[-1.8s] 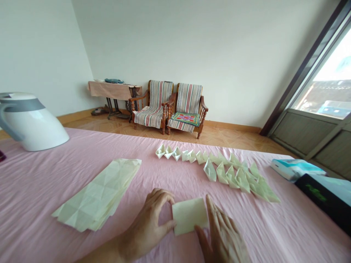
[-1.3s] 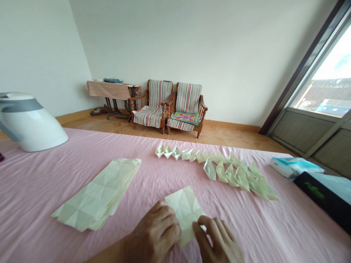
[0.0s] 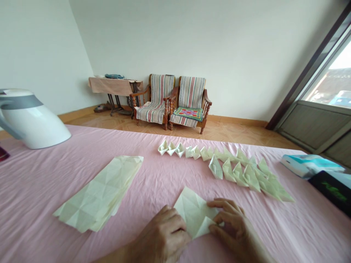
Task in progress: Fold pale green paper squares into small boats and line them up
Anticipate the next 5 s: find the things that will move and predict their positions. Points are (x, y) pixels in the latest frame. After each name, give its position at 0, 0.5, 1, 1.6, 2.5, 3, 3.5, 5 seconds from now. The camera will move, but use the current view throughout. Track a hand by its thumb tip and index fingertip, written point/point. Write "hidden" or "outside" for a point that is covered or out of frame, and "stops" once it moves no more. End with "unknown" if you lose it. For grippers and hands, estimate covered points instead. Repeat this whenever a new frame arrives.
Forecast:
pale green folded paper sheet: (193, 213) (193, 213) (193, 213) (195, 214) (199, 216) (195, 220) stops
left hand: (189, 246)/(190, 250) (189, 243)/(194, 243) (190, 244)/(198, 245) (192, 245)/(201, 245) (187, 226)/(191, 225) (187, 234)/(188, 242) (184, 229)/(177, 231) (185, 224)/(184, 233)
right hand: (209, 223)/(212, 230) (210, 217)/(213, 226) (209, 217)/(212, 226) (218, 232)/(208, 223) (215, 243)/(205, 225) (206, 253)/(196, 253) (212, 246)/(202, 256) (206, 253)/(195, 246)

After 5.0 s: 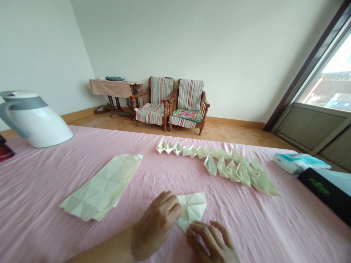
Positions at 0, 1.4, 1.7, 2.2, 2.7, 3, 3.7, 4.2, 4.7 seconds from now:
left hand: (180, 215)/(179, 222) (184, 230)/(192, 220) (184, 237)/(192, 224) (185, 239)/(193, 226) (181, 227)/(190, 225) (184, 227)/(191, 226) (176, 224)/(188, 222) (177, 227)/(186, 224) (173, 218)/(175, 226)
right hand: (198, 239)/(188, 234) (201, 208)/(195, 195) (200, 205)/(196, 192) (200, 204)/(195, 201) (198, 206)/(191, 211) (198, 207)/(188, 208) (213, 209)/(202, 212) (189, 224)/(181, 206) (199, 216)/(196, 204)

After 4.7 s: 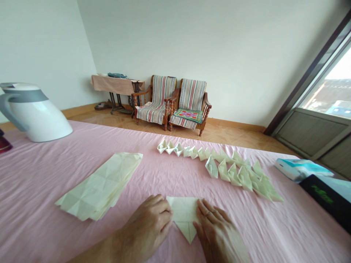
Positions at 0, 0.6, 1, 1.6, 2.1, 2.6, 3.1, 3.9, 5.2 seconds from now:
left hand: (173, 221)/(175, 229) (170, 209)/(173, 196) (170, 206)/(170, 208) (170, 199)/(169, 204) (171, 215)/(177, 214) (170, 211)/(179, 215) (181, 224)/(180, 229) (173, 221)/(171, 225) (172, 216)/(164, 220)
right hand: (199, 219)/(196, 207) (208, 212)/(204, 202) (205, 213)/(201, 197) (204, 213)/(200, 197) (205, 215)/(206, 192) (213, 222)/(204, 210) (200, 226)/(186, 215) (206, 220)/(203, 229) (209, 218)/(211, 227)

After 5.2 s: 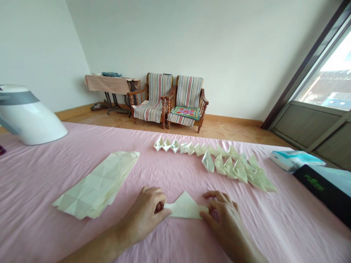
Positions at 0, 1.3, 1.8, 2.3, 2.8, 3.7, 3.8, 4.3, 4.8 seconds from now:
left hand: (170, 211)/(161, 214) (177, 219)/(190, 215) (181, 220)/(194, 215) (179, 220)/(193, 212) (178, 221)/(195, 210) (157, 222)/(175, 221) (156, 222)/(172, 223) (163, 225)/(168, 228) (162, 220)/(169, 217)
right hand: (205, 211)/(207, 219) (205, 207)/(207, 216) (205, 206)/(206, 215) (209, 217)/(201, 214) (195, 233)/(195, 215) (203, 227)/(202, 212) (205, 226)/(203, 211) (179, 249)/(175, 218) (199, 224)/(201, 204)

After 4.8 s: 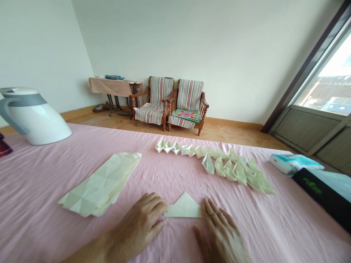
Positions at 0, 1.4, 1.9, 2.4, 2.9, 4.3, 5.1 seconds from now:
left hand: (164, 219)/(170, 217) (183, 222)/(192, 216) (183, 222)/(197, 213) (181, 223)/(197, 214) (168, 207)/(173, 208) (169, 214)/(173, 218) (166, 214)/(175, 217)
right hand: (199, 223)/(201, 204) (201, 215)/(206, 204) (206, 216)/(203, 209) (204, 219)/(196, 205) (201, 225)/(197, 212) (203, 226)/(198, 216) (201, 229)/(196, 218)

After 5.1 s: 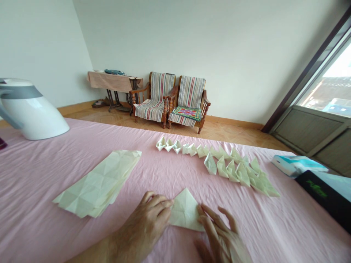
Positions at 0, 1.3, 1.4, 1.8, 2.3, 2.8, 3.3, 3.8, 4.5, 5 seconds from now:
pale green folded paper sheet: (185, 212) (186, 205) (186, 205) (185, 204) (185, 203) (185, 202) (186, 204) (186, 205) (184, 216) (183, 217)
left hand: (167, 216)/(176, 219) (164, 203)/(172, 199) (164, 203)/(172, 194) (162, 203)/(172, 191) (170, 209)/(177, 215) (172, 214)/(178, 218) (170, 214)/(176, 219) (171, 204)/(174, 211) (169, 202)/(172, 202) (180, 226)/(185, 218)
right hand: (203, 232)/(198, 221) (209, 211)/(206, 204) (207, 210)/(205, 202) (206, 210)/(206, 199) (205, 219)/(191, 209) (195, 226)/(191, 213) (204, 218)/(200, 208) (204, 219)/(196, 209) (202, 213)/(197, 208) (195, 223)/(186, 209)

